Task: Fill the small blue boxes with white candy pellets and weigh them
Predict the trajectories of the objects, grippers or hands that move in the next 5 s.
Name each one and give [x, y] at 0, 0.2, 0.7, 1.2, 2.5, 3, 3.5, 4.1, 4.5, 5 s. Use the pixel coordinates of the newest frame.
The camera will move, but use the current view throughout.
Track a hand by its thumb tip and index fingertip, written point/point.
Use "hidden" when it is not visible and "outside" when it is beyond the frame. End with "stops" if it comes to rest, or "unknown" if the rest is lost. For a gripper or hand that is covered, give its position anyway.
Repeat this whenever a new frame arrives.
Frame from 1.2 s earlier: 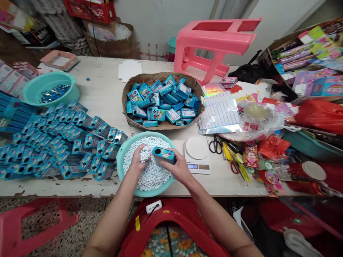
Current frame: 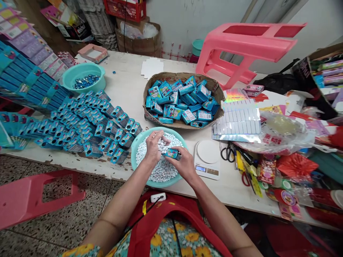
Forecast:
small blue candy box: [171, 153] [171, 153] [172, 151] [174, 151] [180, 154] [172, 155] [176, 154] [176, 151] [179, 149] [216, 146]
left hand: [164, 131]/[163, 135] [163, 131]/[163, 138] [166, 131]/[165, 134] [169, 130]/[170, 135] [165, 137]/[165, 142] [164, 131]/[166, 139] [169, 130]/[168, 138] [165, 127]/[167, 137] [160, 127]/[161, 136] [176, 113]/[171, 110]
right hand: [167, 157]/[171, 149] [167, 156]/[171, 148] [168, 154]/[172, 147] [169, 155]/[173, 147] [178, 158]/[183, 151] [170, 159]/[174, 151] [171, 157]/[177, 149] [171, 154]/[176, 146] [175, 152]/[179, 144] [216, 147]/[221, 145]

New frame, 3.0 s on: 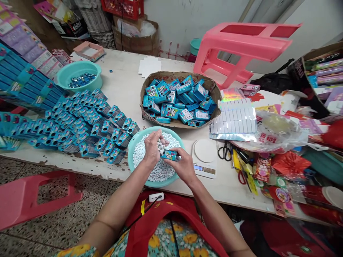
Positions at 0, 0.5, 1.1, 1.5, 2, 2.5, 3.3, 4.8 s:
small blue candy box: [169, 155] [173, 154] [173, 151] [175, 149] [212, 146] stops
small blue candy box: [171, 112] [171, 112] [171, 112] [171, 112] [174, 110] [181, 124] [178, 156] [169, 152]
left hand: [161, 131]/[162, 138] [165, 130]/[165, 137] [162, 127]/[164, 137] [156, 126]/[158, 136] [173, 113]/[169, 109] [181, 122]/[176, 118] [164, 143]/[162, 137] [161, 130]/[161, 136]
right hand: [166, 159]/[171, 151] [168, 157]/[173, 149] [168, 154]/[172, 146] [172, 152]/[176, 144] [213, 146]/[218, 144] [207, 146]/[218, 138] [175, 161]/[178, 151] [164, 155]/[168, 147]

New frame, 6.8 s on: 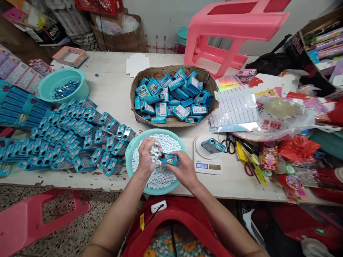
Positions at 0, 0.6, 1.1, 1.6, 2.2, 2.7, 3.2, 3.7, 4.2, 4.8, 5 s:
small blue candy box: [213, 146] [213, 146] [213, 146] [213, 146] [213, 146] [213, 146] [213, 146] [212, 146] [179, 153] [188, 154] [197, 152]
small blue candy box: [170, 159] [166, 157] [165, 157] [164, 154] [169, 159] [201, 190] [195, 179] stops
left hand: [154, 141]/[154, 144] [155, 136]/[154, 139] [156, 134]/[155, 139] [153, 133]/[153, 137] [158, 134]/[155, 139] [157, 144]/[158, 146] [166, 144]/[164, 148] [168, 140]/[171, 143] [163, 140]/[168, 142] [172, 141]/[177, 144] [174, 142]/[176, 146]
right hand: [167, 163]/[170, 156] [163, 161]/[166, 153] [163, 159]/[166, 151] [162, 158]/[166, 150] [165, 162]/[170, 153] [202, 195]/[206, 187] [205, 175]/[214, 168] [210, 151]/[216, 144] [185, 157]/[181, 151] [193, 158]/[193, 151] [200, 157]/[205, 150]

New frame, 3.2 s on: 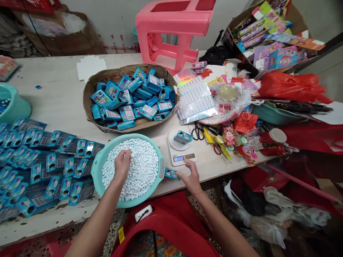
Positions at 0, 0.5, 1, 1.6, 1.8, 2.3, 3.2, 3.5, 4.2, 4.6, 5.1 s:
small blue candy box: [183, 138] [176, 140] [144, 157] [153, 155] [164, 150] [184, 139] [183, 139] [183, 139] [183, 139] [170, 131] [78, 129]
small blue candy box: [172, 174] [172, 174] [172, 174] [172, 174] [172, 174] [172, 174] [173, 174] [179, 174] [185, 167] [192, 148] [183, 138]
left hand: [133, 151]/[133, 155] [131, 147]/[136, 148] [128, 147]/[133, 148] [137, 145]/[143, 147] [139, 146]/[142, 150] [134, 150]/[135, 151] [138, 155]/[139, 155] [139, 155]/[139, 154] [145, 153]/[145, 151] [170, 135]/[168, 126] [85, 124]/[73, 124]
right hand: [178, 169]/[185, 159] [174, 145]/[178, 138] [150, 160]/[144, 154] [158, 158]/[156, 151] [166, 155]/[169, 146] [183, 142]/[189, 138] [172, 178]/[174, 170] [178, 178]/[180, 170] [183, 171]/[186, 163] [191, 148]/[196, 144] [197, 138]/[199, 134]

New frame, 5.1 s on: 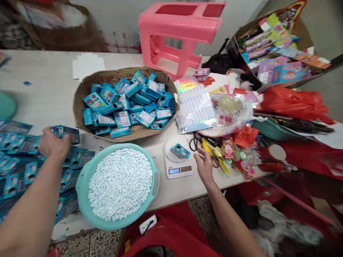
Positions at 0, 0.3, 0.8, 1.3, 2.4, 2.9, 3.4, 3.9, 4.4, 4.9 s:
small blue candy box: [66, 134] [75, 137] stops
small blue candy box: [180, 151] [180, 151] [180, 151] [181, 154] [107, 197] outside [28, 229] stops
small blue candy box: [145, 119] [145, 119] [145, 119] [145, 119] [145, 119] [144, 120] [148, 113] [158, 154] [177, 196] [177, 188]
left hand: [72, 132]/[59, 131] [79, 134]/[65, 139] [134, 166]/[133, 161] [114, 164]/[117, 165] [85, 209]/[86, 190] outside unknown
right hand: [195, 155]/[198, 149] [202, 154]/[203, 151] [192, 156]/[193, 151] [178, 157]/[184, 149] [103, 207]/[102, 194] [124, 134]/[132, 127] [135, 129]/[140, 116] [156, 160]/[146, 159] [175, 202]/[177, 193] [174, 204]/[178, 188]

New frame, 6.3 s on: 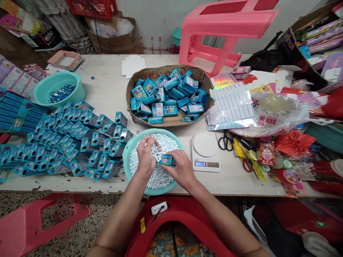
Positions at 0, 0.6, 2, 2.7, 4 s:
small blue candy box: [166, 160] [163, 158] [183, 160] [162, 162] [158, 159]
left hand: [154, 137]/[154, 142] [151, 138]/[152, 141] [168, 152]/[166, 151] [147, 143]/[148, 146] [143, 139]/[145, 145]
right hand: [162, 165]/[165, 156] [159, 163]/[163, 154] [178, 164]/[183, 155] [160, 166]/[163, 158] [155, 165]/[159, 156]

